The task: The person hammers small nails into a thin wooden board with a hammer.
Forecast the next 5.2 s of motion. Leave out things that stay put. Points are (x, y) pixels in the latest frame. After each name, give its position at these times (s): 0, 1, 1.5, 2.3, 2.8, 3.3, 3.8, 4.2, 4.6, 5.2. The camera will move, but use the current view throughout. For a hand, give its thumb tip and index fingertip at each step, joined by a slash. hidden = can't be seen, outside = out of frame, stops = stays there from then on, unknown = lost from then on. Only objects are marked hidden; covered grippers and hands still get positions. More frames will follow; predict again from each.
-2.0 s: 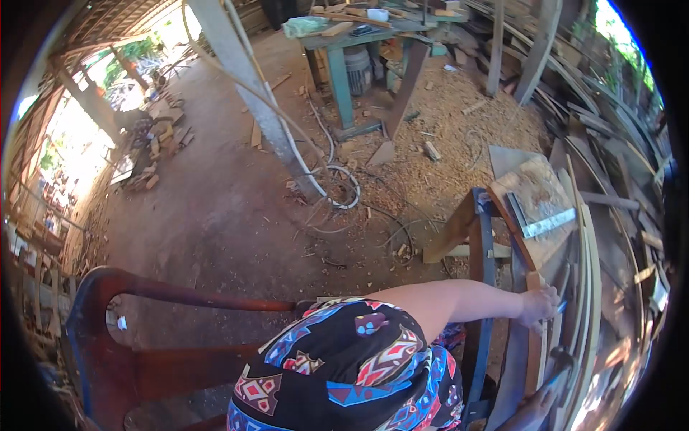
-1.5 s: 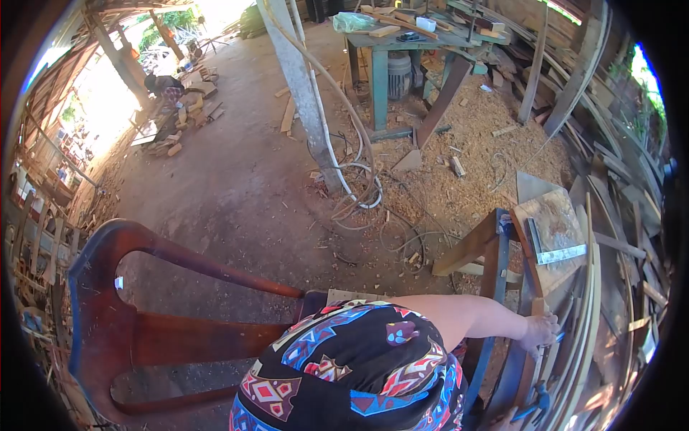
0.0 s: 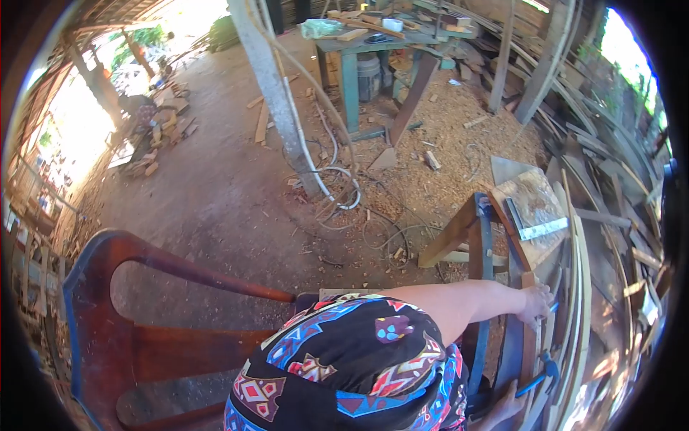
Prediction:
claw hammer with blue handle: (530, 386) (525, 383) (527, 382) (546, 356) (558, 345) (547, 358) (535, 363) (541, 356) (536, 364) (543, 383)
left hand: (532, 333)/(538, 320) (535, 322)/(555, 307) (537, 299)/(543, 279) (533, 296)/(533, 283) stops
right hand: (518, 381)/(528, 383) (513, 378)/(514, 384) (514, 378)/(513, 389) (537, 358)/(541, 354) (549, 346)/(557, 339) (538, 361)/(550, 354) (525, 367)/(538, 360) (532, 362)/(545, 354) (527, 369)/(541, 360) (533, 382)/(546, 378)

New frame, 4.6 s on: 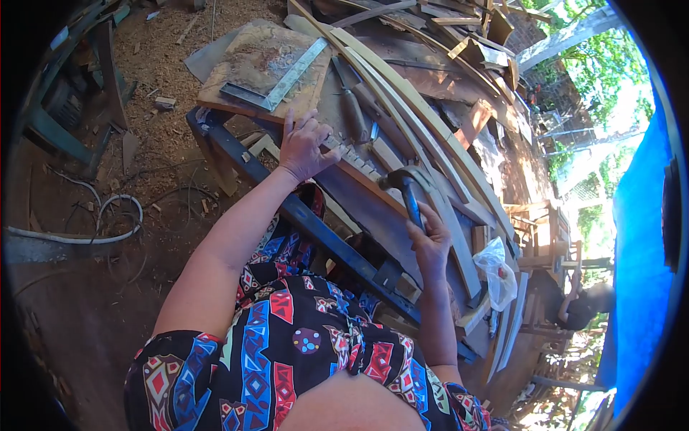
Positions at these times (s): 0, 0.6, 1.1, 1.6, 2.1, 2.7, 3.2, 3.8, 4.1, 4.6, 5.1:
claw hammer with blue handle: (413, 209) (442, 220) (430, 232) (417, 213) (432, 218) (428, 229) (433, 228) (429, 240) stops
right hand: (407, 222)/(415, 200) (429, 230)/(440, 212) (425, 242)/(437, 226) (409, 227)/(417, 210) (423, 231)/(431, 216) (415, 236)/(419, 226) (421, 235)/(419, 240) (503, 275)/(501, 276) (498, 265)/(496, 266) stops

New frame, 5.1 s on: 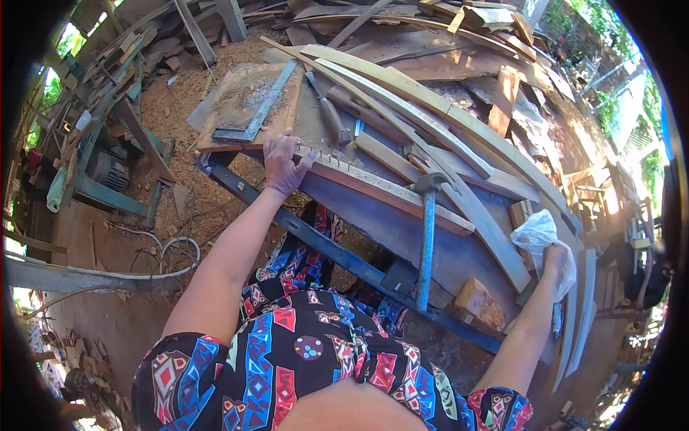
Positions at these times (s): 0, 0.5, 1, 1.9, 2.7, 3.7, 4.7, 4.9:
handful of small nails: hidden hidden hidden (549, 267) (367, 268) (343, 247) hidden hidden
small nail: hidden hidden hidden hidden hidden (363, 217) (355, 172) (355, 172)
left hand: (314, 153)/(301, 146) (314, 153)/(300, 146) (314, 154)/(301, 143) outside (361, 234)/(385, 255) (343, 224)/(360, 234) (349, 182)/(349, 176) (351, 179)/(351, 172)
right hand: (552, 245)/(553, 247) (553, 247)/(552, 248) (559, 250)/(557, 251) (552, 257)/(556, 252) (377, 268)/(376, 261) (365, 218)/(367, 220) (361, 164)/(364, 166) (361, 164)/(363, 166)

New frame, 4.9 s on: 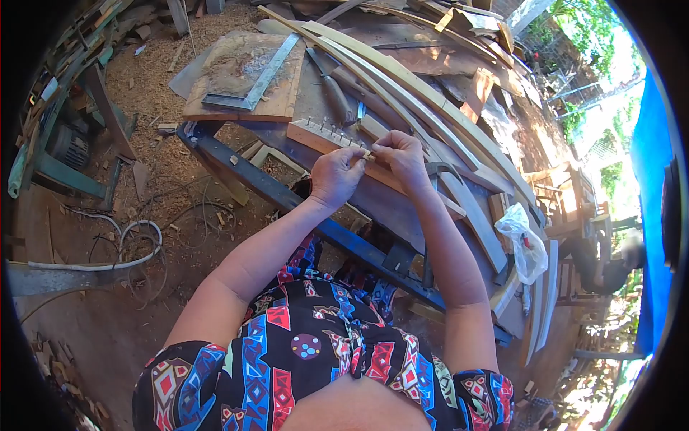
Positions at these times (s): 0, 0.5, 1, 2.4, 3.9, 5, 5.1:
claw hammer with blue handle: (431, 210) (431, 210) (431, 210) (418, 169) (437, 163) (409, 156) (422, 161)
right hand: (374, 146)/(376, 149) (373, 148)/(374, 150) (388, 151)/(389, 148) (424, 170)/(408, 178) (439, 168)/(421, 175) (416, 157)/(401, 165) (423, 165)/(408, 173)

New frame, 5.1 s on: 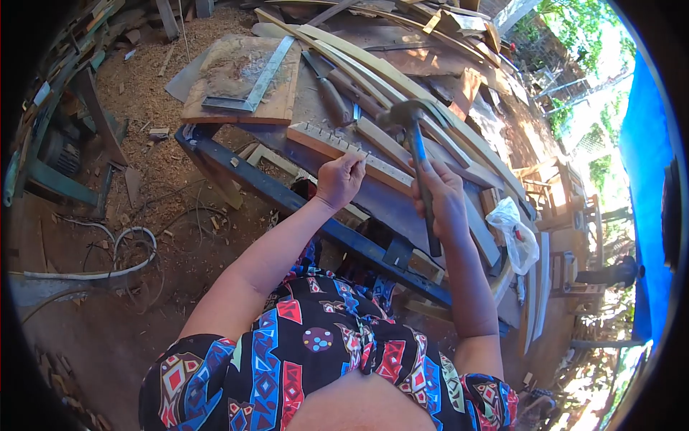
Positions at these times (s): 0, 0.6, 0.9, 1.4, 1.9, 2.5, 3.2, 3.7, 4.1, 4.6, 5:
claw hammer with blue handle: (420, 159) (410, 172) (403, 176) (438, 202) (439, 207) (444, 219) (444, 219) (444, 219) (444, 219) (438, 211) (435, 208)
handful of small nails: hidden hidden hidden hidden (369, 195) (372, 213) (380, 221) hidden hidden hidden hidden
small nail: hidden hidden hidden hidden hidden (382, 209) (401, 206) (398, 211) (397, 209) (373, 172) (375, 155)
left hand: (363, 161)/(361, 160) (363, 160)/(361, 158) (364, 161)/(363, 159) (362, 157)/(363, 154) (370, 172)/(383, 177) (375, 185)/(396, 192) (391, 203)/(398, 206) (395, 215)/(394, 214) (394, 218)/(393, 212) (371, 176)/(370, 176) (375, 157)/(372, 155)
right hand: (421, 163)/(407, 170) (418, 173)/(404, 182) (411, 177)/(402, 189) (441, 216)/(446, 209) (436, 212)/(447, 195) (387, 228)/(386, 214) (408, 210)/(410, 212) (398, 213)/(401, 216) (399, 210)/(400, 212) (430, 219)/(442, 197) (436, 216)/(441, 196)

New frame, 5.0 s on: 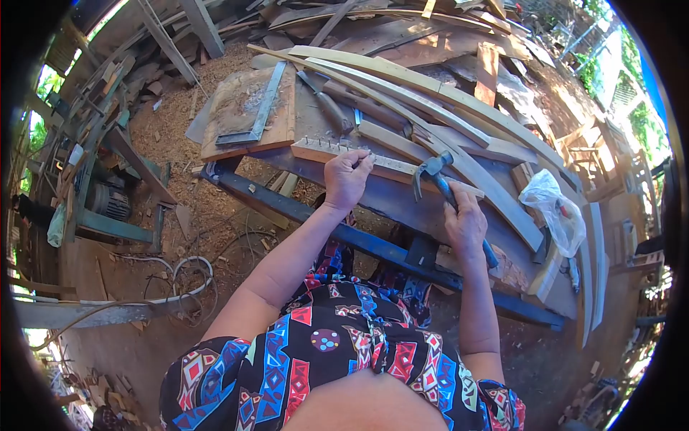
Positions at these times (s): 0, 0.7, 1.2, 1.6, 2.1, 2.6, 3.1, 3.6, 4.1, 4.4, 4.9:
claw hammer with blue handle: (450, 197) (451, 196) (428, 165) (409, 155) (402, 164) (410, 157) (414, 145) (407, 157) (399, 148) (455, 171) (465, 205)
left hand: (371, 158)/(370, 156) (374, 161)/(373, 159) (374, 162)/(369, 164) (372, 162)/(368, 165) (371, 161)/(369, 162) (371, 161)/(371, 156) (371, 159)/(371, 156) (372, 161)/(372, 156) (372, 160)/(371, 157) (371, 159)/(371, 154) (360, 173)/(367, 165)
right hand: (450, 206)/(452, 183) (449, 203)/(453, 181) (427, 165)/(423, 155) (404, 159)/(401, 150) (401, 164)/(400, 154) (405, 162)/(401, 154) (409, 148)/(405, 138) (401, 155)/(400, 147) (393, 146)/(392, 143) (447, 173)/(451, 159) (460, 210)/(467, 194)

